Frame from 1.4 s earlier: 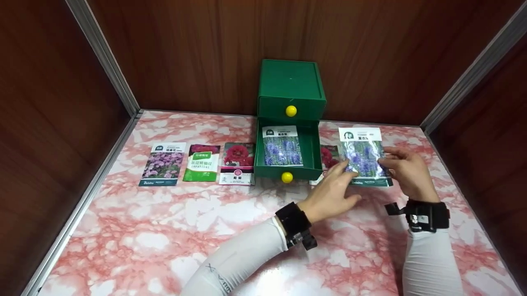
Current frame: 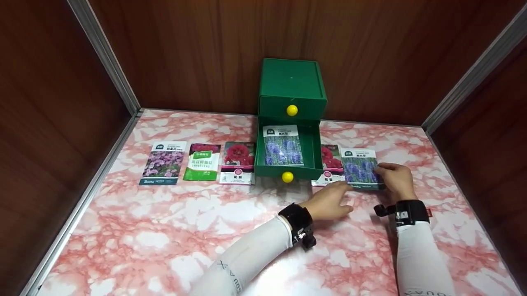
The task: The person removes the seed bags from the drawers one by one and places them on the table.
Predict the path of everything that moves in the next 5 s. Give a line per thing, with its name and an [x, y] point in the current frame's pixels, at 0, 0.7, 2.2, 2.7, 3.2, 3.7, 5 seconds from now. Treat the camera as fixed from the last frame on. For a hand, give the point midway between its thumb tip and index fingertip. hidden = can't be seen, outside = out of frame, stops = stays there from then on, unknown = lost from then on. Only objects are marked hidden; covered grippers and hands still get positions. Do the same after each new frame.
left hand: [356, 195] [356, 188] [284, 139] [289, 151] [290, 152] [288, 148] [281, 133]
right hand: [380, 163] [385, 158] [305, 135] [300, 146] [300, 150] [299, 150] [311, 134]

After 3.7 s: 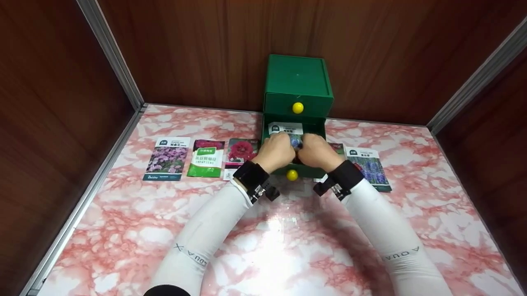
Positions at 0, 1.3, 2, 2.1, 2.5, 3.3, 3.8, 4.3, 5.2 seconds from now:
lavender seed packet: [291, 141] [296, 140] [309, 151] [313, 153] [327, 160] [371, 161] [384, 162] [396, 166] [406, 171]
left hand: [293, 146] [286, 130] [298, 142] [302, 144] [317, 152] [360, 176] [378, 189] [376, 201] [373, 202]
right hand: [304, 148] [317, 132] [325, 143] [329, 144] [347, 150] [389, 153] [401, 155] [414, 161] [424, 166]

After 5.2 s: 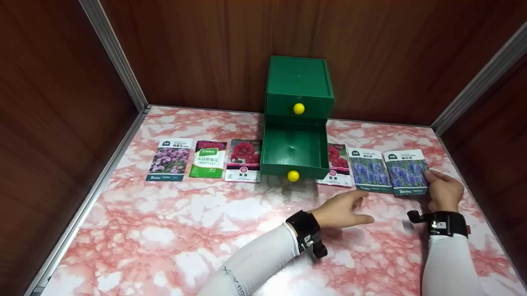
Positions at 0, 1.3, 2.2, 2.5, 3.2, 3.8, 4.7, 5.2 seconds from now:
green drawer with yellow knob: [294, 155] [294, 155] [294, 155] [294, 154] [294, 148] [295, 132] [294, 124] [295, 125]
left hand: [375, 204] [365, 183] [287, 99] [284, 101] [283, 97] [282, 96] [278, 98] [278, 99]
right hand: [428, 167] [419, 150] [310, 173] [295, 175] [296, 165] [298, 137] [298, 126] [296, 140]

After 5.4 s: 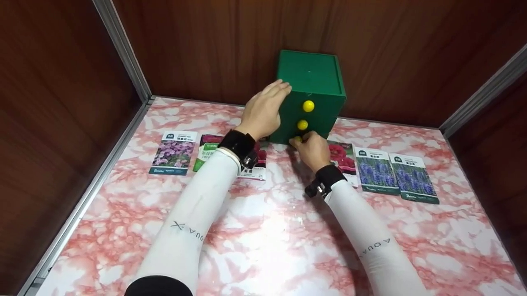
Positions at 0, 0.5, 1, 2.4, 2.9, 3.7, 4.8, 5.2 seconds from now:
green drawer with yellow knob: [296, 138] [297, 139] [297, 144] [301, 160] [302, 163] [307, 172] stops
left hand: [287, 95] [287, 95] [287, 95] [286, 96] [287, 96] [283, 101] [291, 157] [292, 163]
right hand: [300, 139] [302, 140] [302, 151] [302, 181] [300, 184] [318, 159] [311, 159] [310, 163]

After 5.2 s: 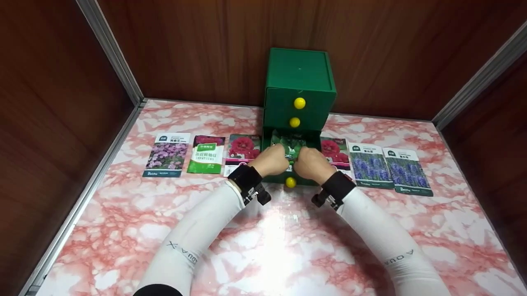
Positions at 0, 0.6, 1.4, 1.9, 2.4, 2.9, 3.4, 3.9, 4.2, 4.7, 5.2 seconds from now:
green gourd seed packet: [290, 150] [291, 150] [289, 151] [289, 157] [276, 171] [252, 191] [243, 202] [238, 208] stops
left hand: [286, 161] [289, 156] [280, 140] [275, 148] [263, 161] [240, 178] [231, 188] [227, 193] [226, 197] stops
right hand: [305, 160] [305, 156] [312, 143] [312, 151] [299, 164] [278, 183] [268, 193] [263, 200] stops

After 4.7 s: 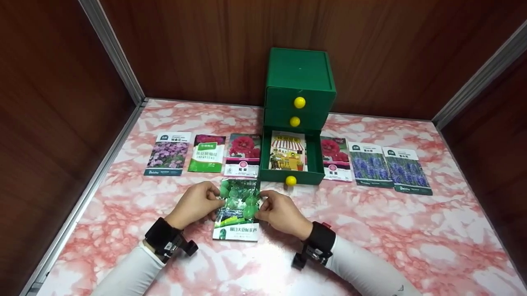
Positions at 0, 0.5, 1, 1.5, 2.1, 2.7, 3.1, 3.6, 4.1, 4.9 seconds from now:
left hand: [228, 198] [228, 197] [228, 196] [238, 174] [263, 151] [283, 147] [287, 155] [290, 158] stops
right hand: [261, 203] [261, 202] [261, 201] [275, 183] [303, 150] [306, 147] [308, 153] [305, 155] [304, 156] [299, 156]

